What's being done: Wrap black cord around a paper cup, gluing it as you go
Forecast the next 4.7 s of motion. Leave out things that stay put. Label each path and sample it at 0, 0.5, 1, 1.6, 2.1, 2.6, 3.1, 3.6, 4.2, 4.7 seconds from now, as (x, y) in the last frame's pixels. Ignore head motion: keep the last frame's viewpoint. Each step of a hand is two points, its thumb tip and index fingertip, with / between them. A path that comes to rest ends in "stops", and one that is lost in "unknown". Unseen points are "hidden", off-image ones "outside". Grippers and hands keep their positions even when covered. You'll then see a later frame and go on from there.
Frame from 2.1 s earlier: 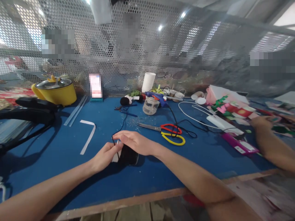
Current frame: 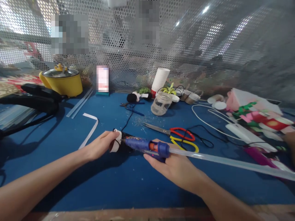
blue hot glue gun: (149, 147) (149, 153) (148, 153) (149, 156) (151, 150) (152, 150) (152, 149) (152, 151) (152, 150) (152, 154)
right hand: (147, 154)/(149, 157) (148, 156)/(152, 161) (150, 158)/(151, 160) (151, 161)/(150, 161) (151, 155)/(155, 160) (150, 155)/(155, 161) (151, 154)/(154, 159) (152, 155)/(156, 161) (152, 155)/(156, 160) (152, 156)/(157, 164)

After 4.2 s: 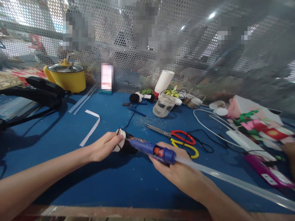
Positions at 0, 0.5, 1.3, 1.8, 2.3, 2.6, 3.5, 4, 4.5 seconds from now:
blue hot glue gun: (154, 150) (154, 154) (153, 154) (152, 158) (150, 160) (155, 150) (157, 149) (157, 152) (167, 135)
right hand: (153, 155)/(158, 161) (153, 157)/(158, 164) (154, 160)/(155, 164) (153, 163)/(154, 166) (153, 163)/(154, 167) (154, 156)/(156, 160) (155, 154)/(156, 159) (154, 155)/(157, 160) (159, 146)/(159, 148)

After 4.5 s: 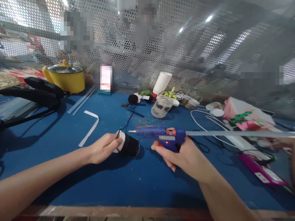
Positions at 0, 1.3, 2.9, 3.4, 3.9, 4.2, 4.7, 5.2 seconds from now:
paper cup wrapped in black cord: (127, 144) (129, 146) (134, 149) stops
blue hot glue gun: (164, 135) (178, 100) stops
black cord: (128, 122) (128, 119) (135, 125) (137, 125) (134, 125) stops
left hand: (122, 138)/(120, 149) (125, 140)/(117, 150) (119, 157)/(125, 156) (121, 157)/(125, 155) (118, 158)/(123, 159) (118, 159)/(123, 159) (118, 158)/(123, 160) (117, 156)/(124, 159)
right hand: (156, 146)/(156, 148) (130, 127)/(133, 139) (134, 128)/(136, 131) (137, 129)/(139, 132) (133, 131)/(134, 134) (132, 133)/(133, 135) (131, 134)/(131, 136) (135, 128)/(132, 135)

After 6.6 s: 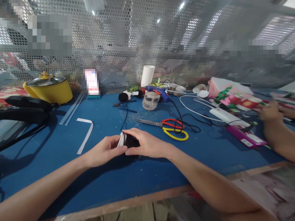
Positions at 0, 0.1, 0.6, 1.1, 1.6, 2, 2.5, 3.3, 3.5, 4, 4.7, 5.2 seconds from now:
paper cup wrapped in black cord: (129, 142) (129, 143) (127, 148) (127, 148) (125, 143) (125, 143) (124, 142) (122, 144) stops
blue hot glue gun: (158, 91) (158, 91) (158, 91) (158, 91) (156, 90) (159, 85) (155, 117) (145, 141) (145, 142) (145, 143) (146, 142) (147, 142)
black cord: (125, 121) (125, 121) (120, 124) (122, 121) stops
left hand: (128, 147)/(126, 149) (127, 144)/(123, 150) (124, 137)/(116, 149) (122, 135)/(119, 149) (120, 135)/(113, 147) (121, 135)/(114, 148) (119, 132)/(119, 144) (120, 130)/(118, 142) (120, 130)/(117, 142) (120, 130)/(116, 142) (121, 131)/(117, 144) (121, 132)/(119, 144)
right hand: (125, 154)/(121, 131) (125, 150)/(120, 131) (126, 130)/(117, 134) (160, 91)/(161, 89) (156, 94)/(155, 95) (155, 92)/(155, 94) (149, 129)/(153, 133) (145, 147)/(148, 150) (146, 148)/(150, 151) (146, 149)/(149, 152) (148, 149)/(151, 151) (148, 148)/(152, 151)

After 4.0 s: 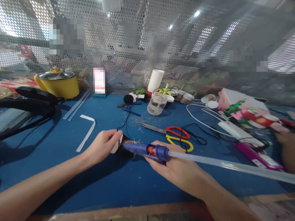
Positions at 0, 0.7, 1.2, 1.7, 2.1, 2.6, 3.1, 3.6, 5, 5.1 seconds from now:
blue hot glue gun: (148, 150) (150, 149) (151, 148) (154, 143) (154, 140) (153, 145) (153, 137) (153, 136) (154, 130) (154, 126)
left hand: (123, 131)/(117, 144) (124, 133)/(118, 145) (123, 134)/(120, 146) (122, 136)/(115, 148) stops
right hand: (148, 156)/(151, 159) (150, 155)/(153, 159) (150, 155)/(154, 158) (151, 150)/(155, 157) (151, 149)/(153, 155) (151, 153)/(152, 157) (150, 146)/(160, 156) (150, 146)/(162, 158) (149, 142)/(153, 146) (150, 137)/(153, 139)

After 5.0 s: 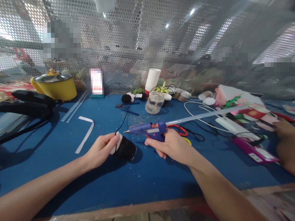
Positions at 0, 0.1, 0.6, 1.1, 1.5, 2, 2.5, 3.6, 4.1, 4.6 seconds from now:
blue hot glue gun: (150, 130) (150, 125) (162, 91) (162, 94) stops
left hand: (119, 136)/(115, 148) (119, 136)/(113, 148) (119, 137)/(113, 148) (119, 137)/(113, 148) (120, 138)/(114, 149) (119, 134)/(116, 143) (118, 136)/(112, 147) (114, 140)/(107, 152) (113, 130)/(111, 140) (126, 154)/(126, 145)
right hand: (147, 141)/(151, 144) (147, 137)/(151, 138) (158, 93)/(157, 99) (153, 98)/(156, 108) (114, 127)/(111, 133) (124, 126)/(123, 131) (124, 125)/(124, 130) (122, 129)/(125, 136) (126, 125)/(124, 135) (128, 150)/(125, 135)

